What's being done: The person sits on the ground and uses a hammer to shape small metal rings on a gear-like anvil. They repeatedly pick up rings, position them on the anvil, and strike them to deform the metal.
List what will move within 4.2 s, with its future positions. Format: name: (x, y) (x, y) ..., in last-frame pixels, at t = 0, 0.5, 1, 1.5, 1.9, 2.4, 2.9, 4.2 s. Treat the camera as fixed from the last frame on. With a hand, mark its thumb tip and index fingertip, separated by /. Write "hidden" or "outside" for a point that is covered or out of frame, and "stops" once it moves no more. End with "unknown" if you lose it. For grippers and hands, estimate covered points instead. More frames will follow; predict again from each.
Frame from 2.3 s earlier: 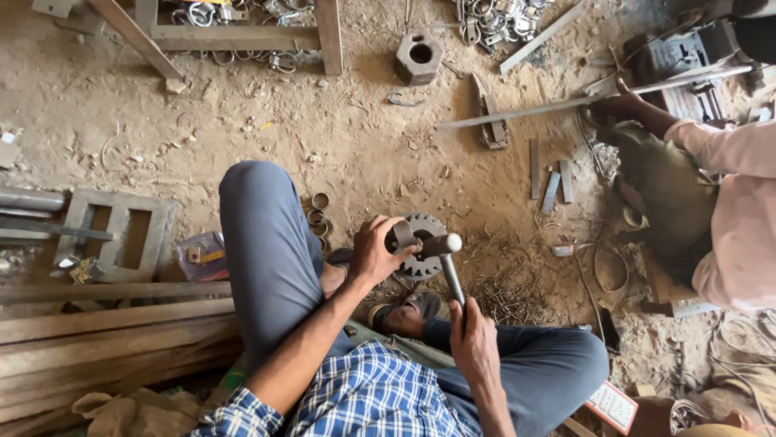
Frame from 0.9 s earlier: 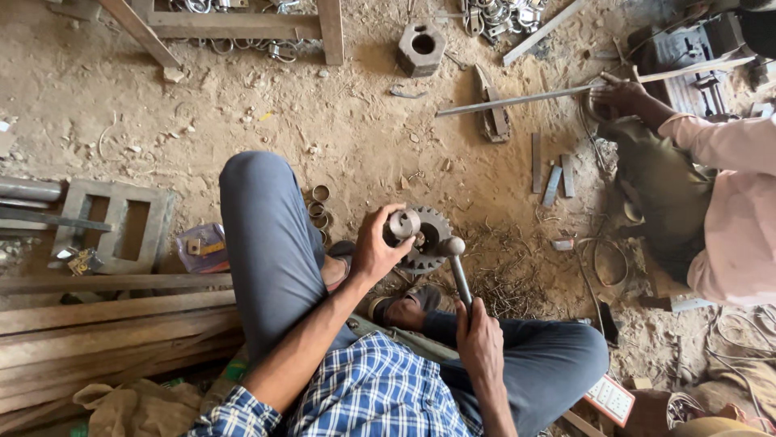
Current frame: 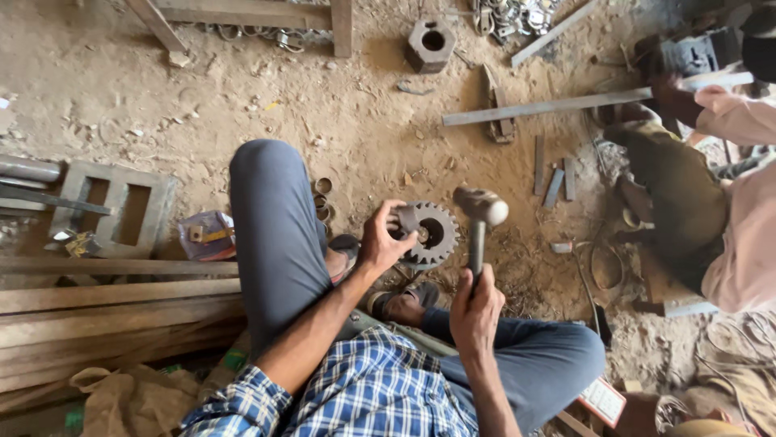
ball-peen hammer: (477, 245) (478, 273) (458, 286) stops
right hand: (462, 272)/(466, 274) (463, 299)/(469, 306) (456, 308)/(467, 316) (450, 308)/(464, 315) (451, 310)/(463, 317) (450, 311)/(462, 316) stops

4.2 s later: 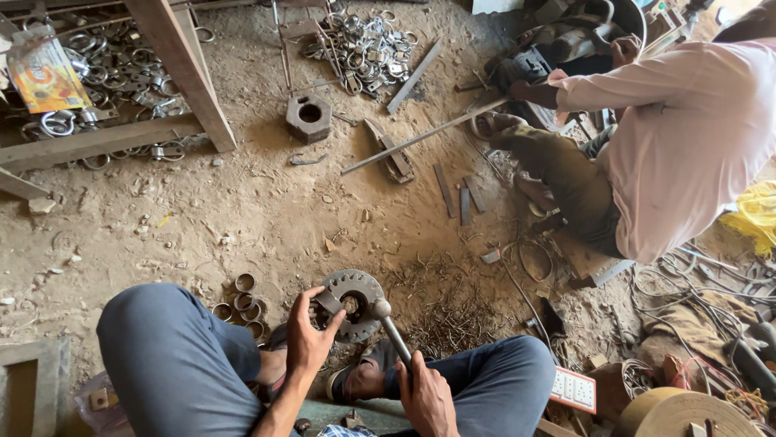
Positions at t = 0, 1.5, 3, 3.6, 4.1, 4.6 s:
ball-peen hammer: (395, 340) (376, 334) (391, 320) (377, 309) (373, 318) (367, 305)
wide metal ring: (326, 303) (318, 293) (322, 292) (327, 290) (316, 298) (358, 319)
left hand: (344, 312)/(321, 288) (333, 301)/(312, 274) (337, 299)/(317, 274) (344, 298)/(320, 273) (333, 309)/(311, 277) (369, 338)/(350, 298)
right hand: (400, 366)/(412, 362) (383, 360)/(396, 358) (396, 346)/(407, 345) (381, 339)/(389, 328) (382, 345)/(392, 335) (369, 339)/(376, 313)

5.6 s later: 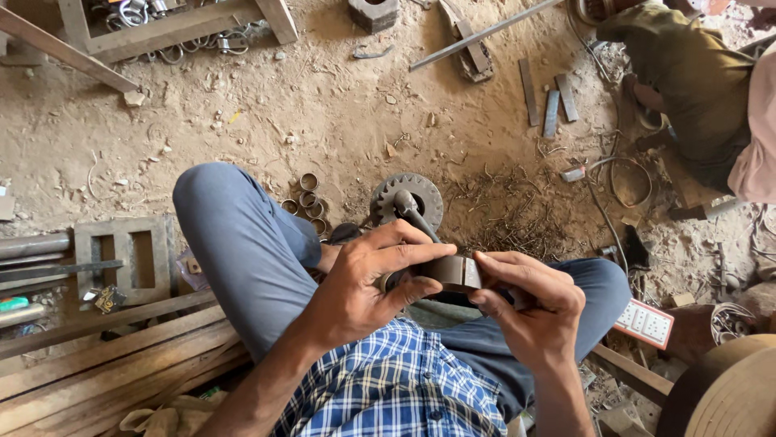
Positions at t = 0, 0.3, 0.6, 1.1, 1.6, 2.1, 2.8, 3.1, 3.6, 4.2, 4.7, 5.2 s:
wide metal ring: (451, 272) (444, 248) (459, 263) (458, 271) (420, 277) (399, 282) (389, 244) (392, 258) (392, 276) stops
left hand: (436, 293)/(447, 250) (445, 291)/(436, 216) (450, 291)/(452, 233) (458, 310)/(459, 237) (418, 298)/(424, 247) (367, 250)/(393, 251) (394, 263)/(387, 234) (408, 278)/(400, 239) (410, 291)/(404, 253) (412, 289)/(400, 249) stops
right hand: (475, 294)/(484, 255) (452, 280)/(469, 244) (458, 299)/(485, 224) (462, 312)/(477, 237) (422, 319)/(444, 241) (438, 299)/(425, 263) (514, 276)/(539, 248) (435, 305)/(435, 259) (411, 294)/(409, 255) (407, 304)/(406, 254) stops

